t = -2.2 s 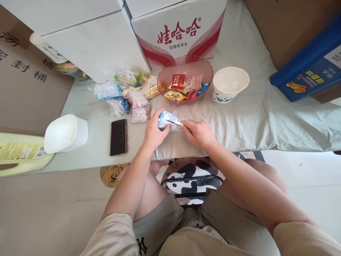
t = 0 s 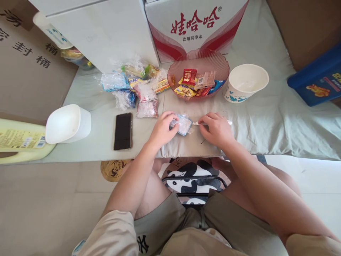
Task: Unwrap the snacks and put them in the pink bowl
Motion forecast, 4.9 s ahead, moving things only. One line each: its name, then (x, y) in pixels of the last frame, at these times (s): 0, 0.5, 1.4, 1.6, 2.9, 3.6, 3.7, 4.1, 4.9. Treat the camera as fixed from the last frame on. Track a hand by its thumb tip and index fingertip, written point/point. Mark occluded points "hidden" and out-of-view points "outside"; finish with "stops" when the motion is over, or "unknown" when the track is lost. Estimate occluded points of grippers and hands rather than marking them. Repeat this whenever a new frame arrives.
stack of blue snack packets: (181, 125) (182, 126) (183, 128) (186, 130) (189, 125) stops
white craft knife: (209, 123) (210, 124) (221, 123) stops
left hand: (176, 125)/(178, 122) (177, 125)/(179, 123) (176, 124)/(179, 124) (177, 119)/(177, 121) (168, 117)/(168, 112) (178, 124)/(179, 122) (176, 123)/(178, 122) stops
right hand: (201, 124)/(198, 125) (200, 125)/(198, 126) (196, 128)/(192, 125) (192, 130)/(188, 124) (196, 130)/(189, 130) (196, 129)/(193, 129) stops

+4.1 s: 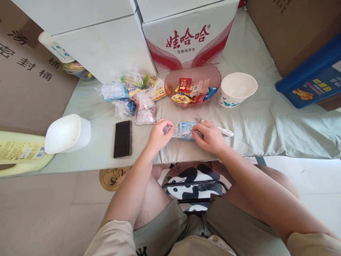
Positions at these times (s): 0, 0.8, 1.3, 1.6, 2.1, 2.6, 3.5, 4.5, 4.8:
clear plastic wrap: (176, 130) (178, 130) (180, 131) (180, 131) (180, 132) (181, 132) (186, 132) (184, 138) (178, 138)
left hand: (172, 127)/(174, 128) (173, 129)/(175, 130) (176, 131)/(177, 133) (176, 132)/(178, 134) (176, 132)/(178, 134) (177, 133)/(178, 134) (176, 132)/(175, 133) (183, 136)/(180, 134) (182, 138)/(180, 130)
right hand: (193, 132)/(192, 134) (193, 132)/(192, 135) (192, 134)/(191, 136) (192, 134)/(191, 136) (192, 135)/(191, 137) (192, 135)/(191, 137) (206, 127)/(202, 128) (192, 140)/(192, 135) (194, 142)/(191, 130)

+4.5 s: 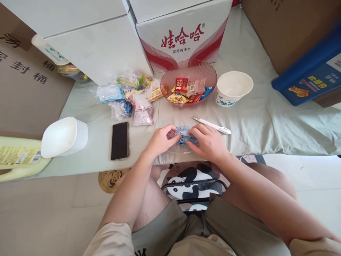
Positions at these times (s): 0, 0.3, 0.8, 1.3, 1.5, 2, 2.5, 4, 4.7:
stack of blue snack packets: (187, 135) (187, 134) (190, 130) (189, 129) (189, 126) (190, 125) (182, 132) (182, 133) (181, 139)
clear plastic wrap: (181, 139) (176, 139) (178, 131) (180, 131) (181, 130) (177, 133) (170, 129) (173, 142) (173, 146)
left hand: (180, 137)/(177, 134) (179, 139)/(177, 130) (186, 136)/(176, 132) (181, 129)/(181, 128) (180, 125)/(183, 129) (177, 129)/(177, 130) (176, 125)/(173, 122) (179, 124)/(177, 128) (182, 132)/(180, 135)
right hand: (189, 140)/(189, 135) (191, 143)/(188, 130) (191, 139)/(189, 125) (187, 137)/(188, 125) (190, 133)/(188, 125) (184, 128)/(184, 124) (181, 136)/(181, 132) (186, 140)/(180, 128) (188, 144)/(177, 127)

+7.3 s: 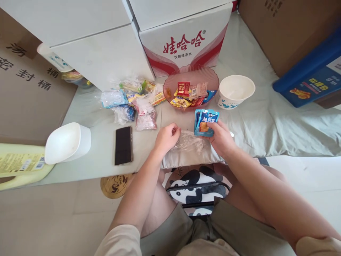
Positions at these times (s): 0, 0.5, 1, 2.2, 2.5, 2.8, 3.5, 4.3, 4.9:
stack of blue snack packets: (206, 122) (217, 117) (217, 94) (197, 100) stops
clear plastic wrap: (189, 142) (191, 139) (191, 139) (179, 130) (189, 128) (186, 126) (190, 132) (179, 146) (176, 149)
left hand: (179, 129)/(177, 134) (181, 126)/(180, 131) (179, 125)/(179, 131) (160, 120)/(160, 120) (182, 139)/(186, 134) (161, 130)/(165, 125) (163, 134)/(165, 129) (160, 128)/(160, 129) (159, 128)/(158, 131)
right hand: (206, 122)/(206, 121) (217, 119)/(218, 116) (209, 101)/(211, 92) (197, 138)/(195, 138) (201, 138)/(200, 138) (213, 135)/(210, 133) (211, 144)/(210, 129) (194, 166)/(187, 146) (192, 165)/(184, 157)

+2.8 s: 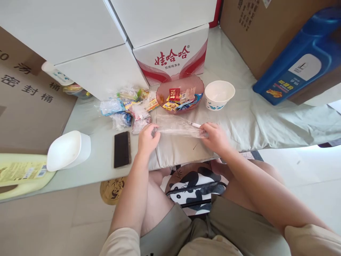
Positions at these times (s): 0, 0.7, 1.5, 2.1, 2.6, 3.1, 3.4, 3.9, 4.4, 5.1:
clear plastic wrap: (178, 127) (181, 133) (173, 147) (171, 150) (181, 136) (189, 144) (186, 147) (189, 141) (182, 134) (183, 138)
left hand: (156, 133)/(160, 128) (158, 136)/(160, 132) (155, 131)/(155, 132) (154, 131)/(154, 134) (155, 129)/(153, 136) (166, 139)/(169, 132) (180, 144)/(179, 137) (185, 136)/(186, 135) (174, 132)/(177, 130) (179, 134)/(178, 130)
right hand: (203, 134)/(200, 133) (200, 142)/(198, 129) (187, 164)/(181, 146) (185, 163)/(178, 156) (209, 133)/(208, 119) (200, 147)/(196, 129) (192, 152)/(183, 140) (189, 137)/(187, 135) (197, 133)/(193, 128) (193, 135)/(190, 133)

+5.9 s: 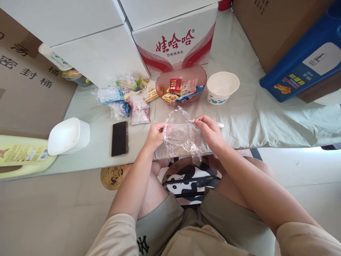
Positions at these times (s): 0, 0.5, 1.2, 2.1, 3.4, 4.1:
clear plastic wrap: (181, 134) (186, 146) (179, 131) (183, 131) (183, 125) (164, 120)
left hand: (173, 128)/(171, 132) (180, 137)/(182, 131) (173, 123)/(164, 124) (174, 127)/(171, 125) (183, 135)/(180, 126) (156, 117)/(154, 121)
right hand: (197, 122)/(195, 124) (188, 134)/(186, 131) (186, 130)/(189, 118) (191, 126)/(192, 124) (185, 135)/(183, 133) (185, 129)/(184, 127)

